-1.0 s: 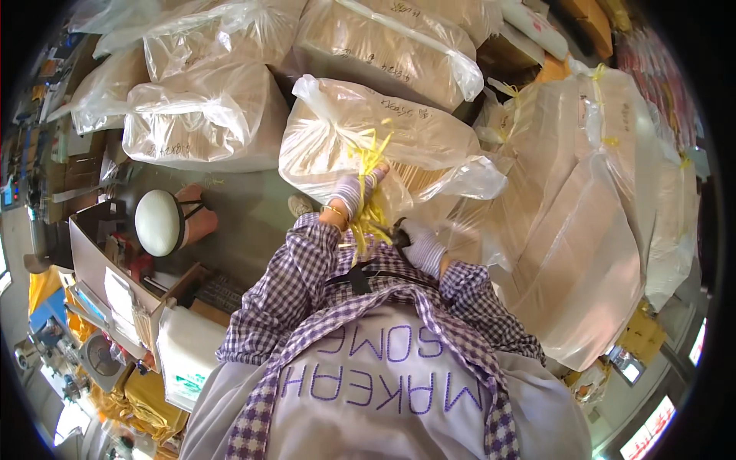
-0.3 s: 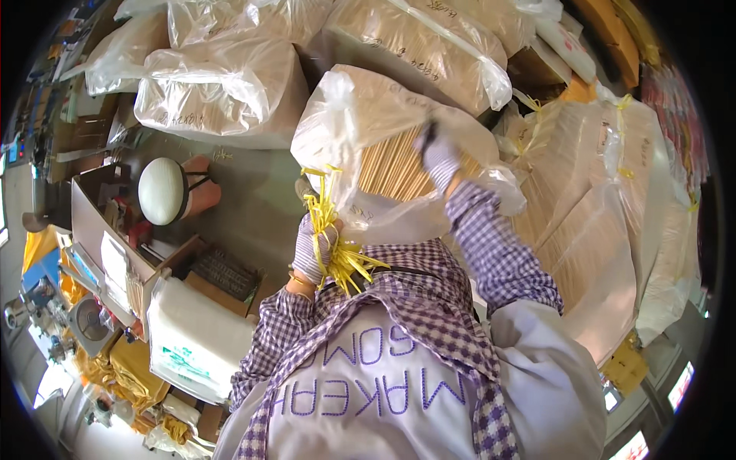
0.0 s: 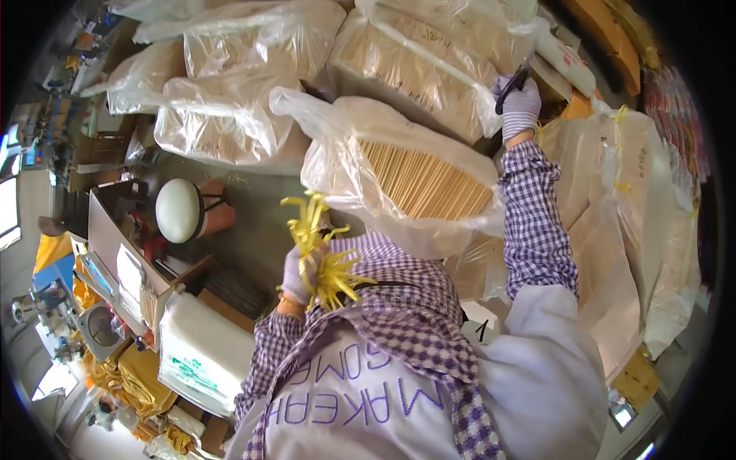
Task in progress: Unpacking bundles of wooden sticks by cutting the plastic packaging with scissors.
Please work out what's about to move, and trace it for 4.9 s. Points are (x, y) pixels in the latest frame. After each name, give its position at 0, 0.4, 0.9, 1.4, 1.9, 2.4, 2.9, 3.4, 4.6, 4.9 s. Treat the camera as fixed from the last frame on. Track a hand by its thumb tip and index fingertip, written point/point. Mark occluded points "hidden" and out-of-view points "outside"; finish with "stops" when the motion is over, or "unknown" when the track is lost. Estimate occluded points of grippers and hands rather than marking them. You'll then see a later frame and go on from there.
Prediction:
black-handled scissors: (514, 84) (431, 75) (411, 112) (404, 92) (410, 69) (398, 75) (412, 89) (384, 100) (383, 78) (405, 72)
bunch of yellow ties: (320, 255) (251, 302) (244, 285) (251, 270) (250, 264) (235, 240) (214, 157) (216, 159) (351, 127) (351, 135)
plastic bag of wooden sticks: (416, 71) (416, 62) (417, 64) (425, 60) (419, 69) (417, 70) (417, 61) (412, 64) (407, 59) (410, 57)
left hand: (318, 247)/(322, 249) (236, 296)/(251, 304) (237, 281)/(242, 287) (242, 264)/(248, 270) (246, 258)/(250, 264) (239, 239)/(239, 242) (219, 145)/(219, 155) (223, 139)/(226, 151) (359, 110)/(359, 114) (359, 117)/(358, 118)
right hand: (494, 76)/(492, 77) (430, 81)/(443, 83) (410, 118)/(412, 113) (408, 102)/(417, 92) (415, 76)/(426, 68) (410, 77)/(410, 79) (409, 90)/(413, 88) (385, 105)/(397, 106) (372, 93)/(401, 90) (404, 74)/(420, 71)

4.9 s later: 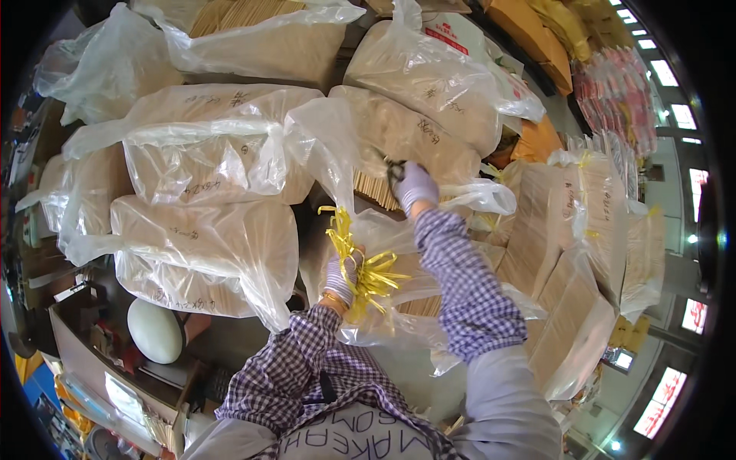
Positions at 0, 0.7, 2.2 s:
black-handled scissors: (394, 171) (362, 218) (247, 200)
bunch of yellow ties: (359, 267) (291, 408) (218, 244)
plastic bag of wooden sticks: (408, 282) (408, 282) (205, 236)
plastic bag of wooden sticks: (400, 155) (426, 171) (426, 171)
left hand: (366, 248)/(359, 241) (286, 406)/(293, 393) (212, 255)/(212, 246)
right hand: (394, 175)/(409, 168) (357, 219)/(351, 218) (241, 217)/(241, 214)

